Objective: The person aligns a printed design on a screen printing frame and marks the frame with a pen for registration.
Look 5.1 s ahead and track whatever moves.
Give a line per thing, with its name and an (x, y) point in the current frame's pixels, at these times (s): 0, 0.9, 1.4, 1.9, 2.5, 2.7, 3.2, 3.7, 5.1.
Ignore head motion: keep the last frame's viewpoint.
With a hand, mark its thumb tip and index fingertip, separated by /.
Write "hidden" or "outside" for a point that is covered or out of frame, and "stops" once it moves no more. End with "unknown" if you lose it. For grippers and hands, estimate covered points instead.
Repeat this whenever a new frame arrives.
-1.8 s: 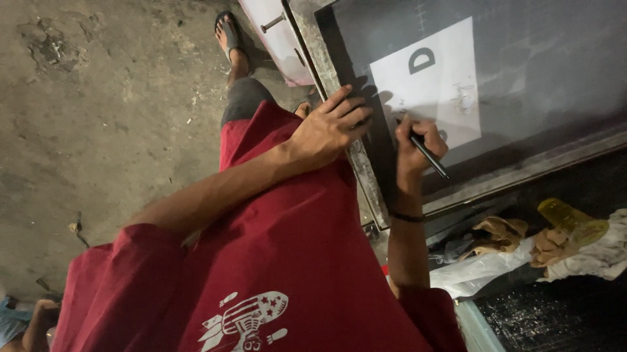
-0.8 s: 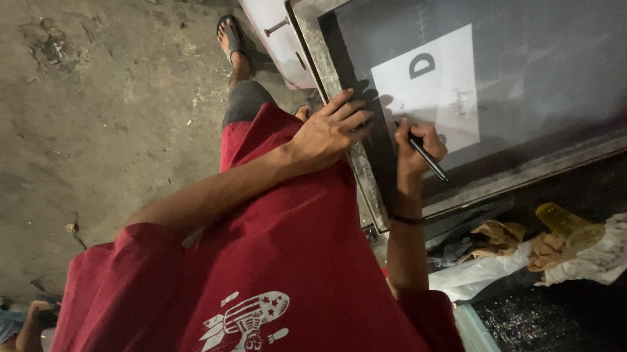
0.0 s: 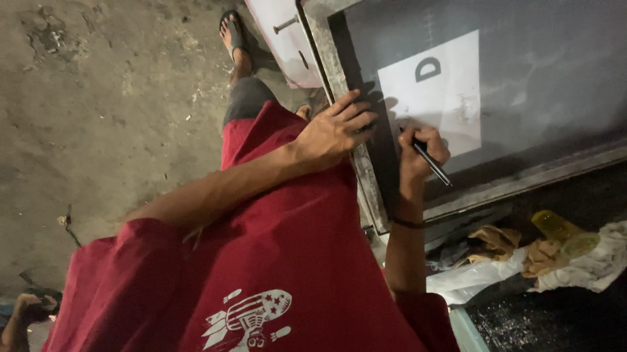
right hand: (407, 124)/(414, 139) (408, 120)/(412, 136) (401, 122)/(407, 138) (396, 124)/(404, 138) (397, 123)/(404, 137) (399, 124)/(406, 138) (392, 132)/(405, 138) (398, 123)/(406, 137) (408, 118)/(413, 134)

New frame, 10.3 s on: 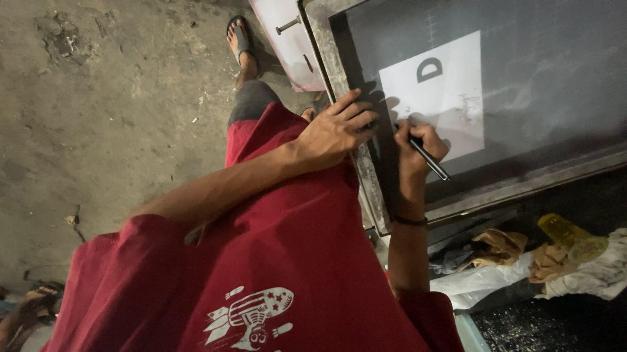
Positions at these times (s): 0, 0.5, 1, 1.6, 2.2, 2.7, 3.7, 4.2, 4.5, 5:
black pen: (426, 156) (426, 156) (427, 156) (428, 156) (427, 156) (426, 156) (442, 154) hidden hidden hidden
screen printing frame with mesh: (485, 94) (485, 94) (485, 94) (485, 94) (485, 94) (485, 94) (485, 94) (504, 99) (515, 107) (530, 147)
left hand: (368, 127)/(369, 132) (367, 127)/(372, 132) (368, 127)/(373, 131) (365, 129)/(372, 132) (367, 126)/(372, 132) (364, 127)/(371, 132) (365, 129)/(372, 131) (362, 9)/outside (378, 16)/outside (380, 34)/outside
right hand: (401, 120)/(409, 137) (402, 120)/(409, 137) (403, 119)/(410, 135) (405, 119)/(410, 137) (401, 121)/(409, 136) (400, 120)/(408, 135) (422, 118)/(424, 130) (509, 240)/(505, 217) (486, 224)/(482, 227) (468, 259)/(478, 248)

